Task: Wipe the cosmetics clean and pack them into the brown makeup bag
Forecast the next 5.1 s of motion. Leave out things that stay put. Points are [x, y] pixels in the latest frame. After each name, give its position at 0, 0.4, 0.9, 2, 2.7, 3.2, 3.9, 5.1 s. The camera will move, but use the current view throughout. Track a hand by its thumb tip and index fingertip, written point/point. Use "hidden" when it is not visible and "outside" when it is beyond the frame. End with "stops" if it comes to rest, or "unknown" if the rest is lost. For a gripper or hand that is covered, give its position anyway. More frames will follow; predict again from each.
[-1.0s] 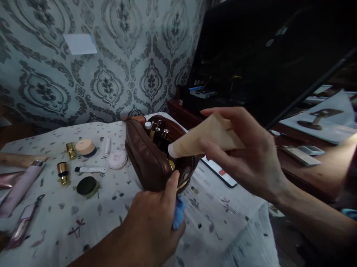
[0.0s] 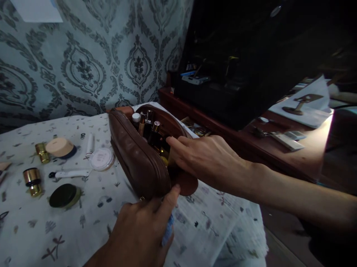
blue wiping cloth: [168, 230] [169, 230] [176, 157] [175, 144] [177, 144] [176, 142] [172, 134] [133, 185]
left hand: [159, 221]/[178, 187] [158, 222]/[178, 187] [160, 159]/[175, 148] [166, 142]/[178, 147] [167, 147]/[177, 146] [168, 144]/[177, 144] [168, 141]/[171, 140] [126, 187]/[159, 169]
right hand: [178, 154]/[176, 150] [178, 160]/[163, 138] [189, 159]/[187, 157] [189, 143]/[189, 152] [190, 151]/[181, 137] [188, 152]/[186, 147] [190, 153]/[183, 138] [188, 178]/[178, 181]

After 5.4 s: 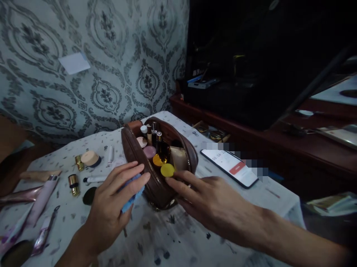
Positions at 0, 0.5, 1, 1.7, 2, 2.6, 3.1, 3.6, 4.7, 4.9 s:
blue wiping cloth: [132, 193] [137, 200] [70, 208] [88, 200] [90, 200] [87, 198] [80, 201] [78, 204] hidden hidden
white and purple tube with pink cap: [16, 231] [16, 231] [16, 231] [16, 231] [16, 231] [16, 231] [16, 231] [16, 231] [16, 224] [20, 223]
left hand: [129, 188]/[152, 176] [130, 196]/[153, 176] [75, 207]/[78, 194] [99, 197]/[96, 184] [100, 198]/[97, 186] [92, 194]/[94, 184] [86, 194]/[92, 197] [80, 204]/[87, 193] [6, 239]/[2, 240] [9, 230]/[1, 233]
right hand: [182, 194]/[167, 182] [152, 243]/[143, 237] [119, 235]/[111, 229] [109, 234]/[98, 230] [103, 245]/[93, 235] [110, 230]/[98, 230] [103, 221]/[100, 210] [99, 221]/[99, 209] [100, 225]/[97, 214] [101, 225]/[96, 214]

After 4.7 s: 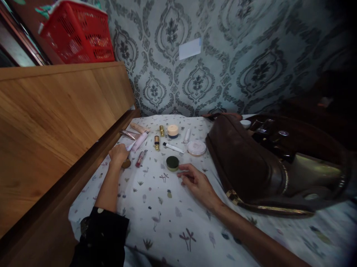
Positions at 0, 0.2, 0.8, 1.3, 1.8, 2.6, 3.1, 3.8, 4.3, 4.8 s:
blue wiping cloth: hidden hidden [139, 164] [155, 158] [148, 176] [185, 182] [198, 179] [219, 173] [170, 188] [171, 184]
white and purple tube with pink cap: [130, 147] [132, 148] [154, 156] [155, 168] [166, 184] [188, 192] [180, 188] [181, 191] [181, 190] [183, 187]
left hand: [128, 151]/[125, 150] [131, 147]/[126, 147] [155, 156]/[150, 155] [159, 155]/[157, 155] [163, 165]/[158, 166] [181, 178]/[188, 181] [248, 146]/[262, 150] [225, 166]/[225, 159] [170, 190]/[175, 181] [171, 177]/[176, 171]
right hand: [182, 178]/[178, 169] [182, 178]/[177, 170] [181, 178]/[176, 170] [181, 179]/[175, 173] [173, 183]/[172, 171] [188, 197]/[188, 191] [189, 197]/[191, 191] [187, 200]/[191, 192] [187, 200]/[192, 194] [190, 193]/[191, 189]

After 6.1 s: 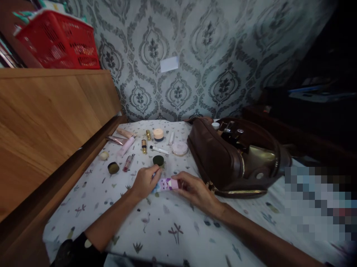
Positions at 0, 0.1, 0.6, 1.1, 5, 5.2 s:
blue wiping cloth: [156, 184] [155, 183] [155, 185] [157, 188] hidden [161, 191]
white and purple tube with pink cap: [167, 185] [167, 183] [168, 184] [169, 188] [182, 183] [173, 183]
right hand: [173, 187]/[171, 181] [174, 187]/[170, 179] [172, 189]/[169, 181] [175, 180]/[183, 193] [176, 185]/[181, 182] [177, 186]/[178, 180]

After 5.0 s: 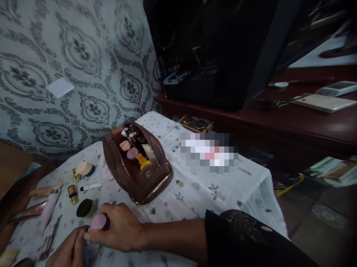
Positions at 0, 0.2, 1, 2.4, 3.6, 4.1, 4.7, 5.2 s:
blue wiping cloth: hidden [85, 253] [64, 243] [82, 218] hidden hidden hidden hidden
white and purple tube with pink cap: [96, 230] [94, 233] [84, 232] [98, 227] [103, 231] [98, 230] [93, 234] [101, 235]
right hand: [79, 246]/[98, 227] [84, 244]/[93, 227] [87, 231]/[88, 220] [95, 219]/[102, 209] [106, 211]/[100, 208] [96, 227]/[93, 222] [93, 235]/[87, 229] [118, 259]/[113, 266]

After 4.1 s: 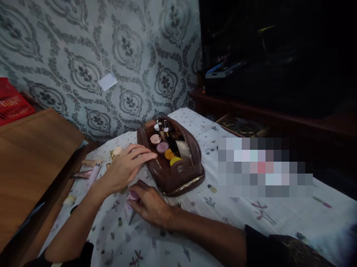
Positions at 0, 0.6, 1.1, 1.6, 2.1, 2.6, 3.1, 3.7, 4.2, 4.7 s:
blue wiping cloth: hidden hidden hidden hidden hidden [143, 166] hidden hidden [119, 208] hidden
white and purple tube with pink cap: [131, 205] [128, 207] [134, 211] [141, 214] [149, 219] [152, 215] [149, 216] [159, 213] [130, 207] [183, 140]
left hand: [138, 162]/[157, 155] [142, 168]/[161, 156] [165, 192]/[182, 183] [168, 192]/[180, 181] [156, 178]/[167, 168] [158, 186]/[167, 177] [153, 182]/[165, 173] [143, 182]/[158, 171] [126, 200]/[132, 191] [141, 168]/[156, 157]
right hand: [130, 202]/[128, 198] [128, 208]/[123, 202] [149, 235]/[143, 238] unknown

